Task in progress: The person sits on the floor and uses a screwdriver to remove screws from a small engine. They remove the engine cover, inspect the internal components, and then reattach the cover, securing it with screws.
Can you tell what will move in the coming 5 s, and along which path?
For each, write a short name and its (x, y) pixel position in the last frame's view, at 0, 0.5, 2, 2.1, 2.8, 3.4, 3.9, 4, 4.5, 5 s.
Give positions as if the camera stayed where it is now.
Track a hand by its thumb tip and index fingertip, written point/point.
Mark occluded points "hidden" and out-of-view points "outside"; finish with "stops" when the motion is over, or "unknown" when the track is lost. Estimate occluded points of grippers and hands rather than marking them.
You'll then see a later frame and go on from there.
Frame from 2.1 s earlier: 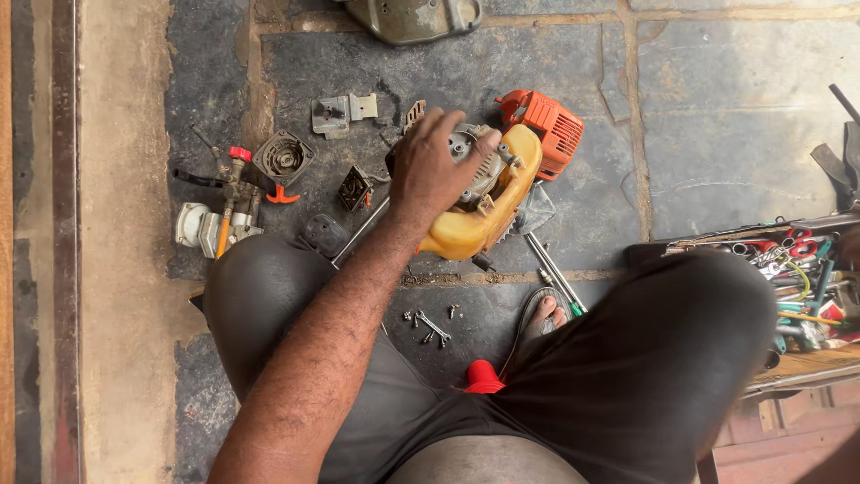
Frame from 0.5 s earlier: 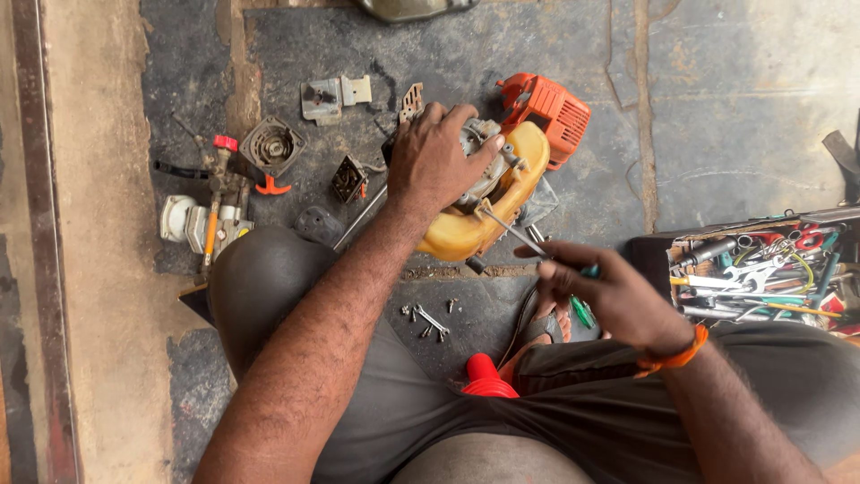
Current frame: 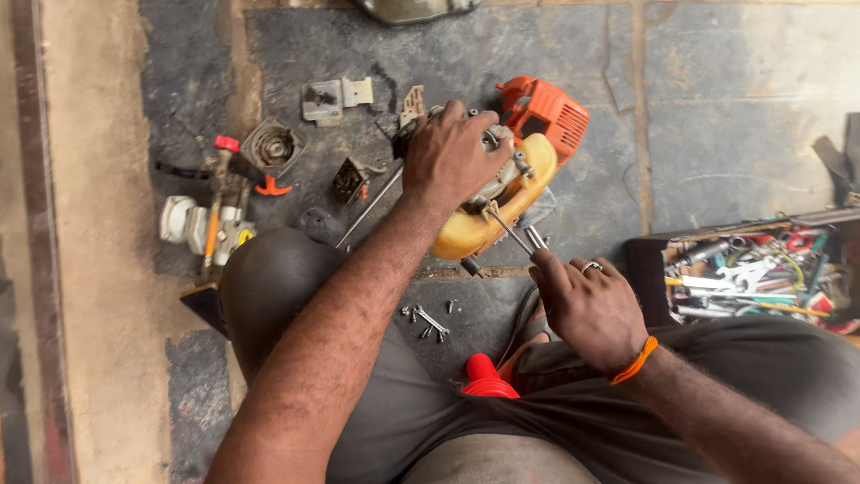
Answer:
teal T-handle screwdriver: (535, 255) (538, 257) (544, 252) (587, 242) (579, 218) (568, 219) (558, 221) stops
right hand: (538, 284)/(539, 250) (555, 299)/(553, 252) (574, 298)/(563, 253) (603, 274)/(598, 236) (599, 246)/(585, 223) (584, 238)/(559, 231) (563, 234)/(551, 238) (558, 241)/(551, 238) (563, 239)/(543, 251) (554, 251)/(568, 251)

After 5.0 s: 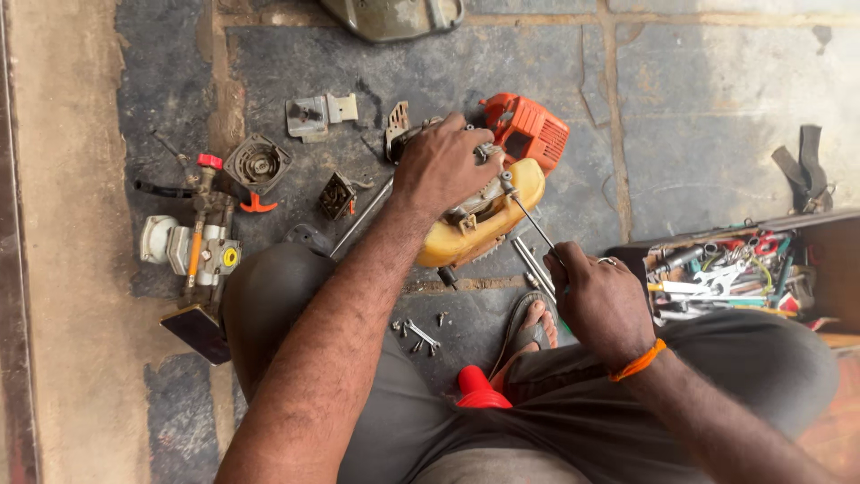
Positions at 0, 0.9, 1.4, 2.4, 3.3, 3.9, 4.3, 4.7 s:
teal T-handle screwdriver: (547, 239) (550, 234) (551, 232) (552, 242) (554, 240) (572, 221) (568, 221) (558, 237)
left hand: (499, 156)/(486, 132) (489, 159)/(478, 132) (491, 156)/(477, 129) (494, 153)/(479, 130) (492, 155)/(478, 129) (487, 153)/(464, 125) (489, 156)/(468, 129) (498, 160)/(475, 128)
right hand: (545, 263)/(558, 262) (590, 269)/(574, 259) (596, 266)/(576, 248) (568, 277)/(552, 252) (577, 279)/(570, 243) (631, 261)/(606, 259) (594, 269)/(608, 239) (611, 276)/(584, 255)

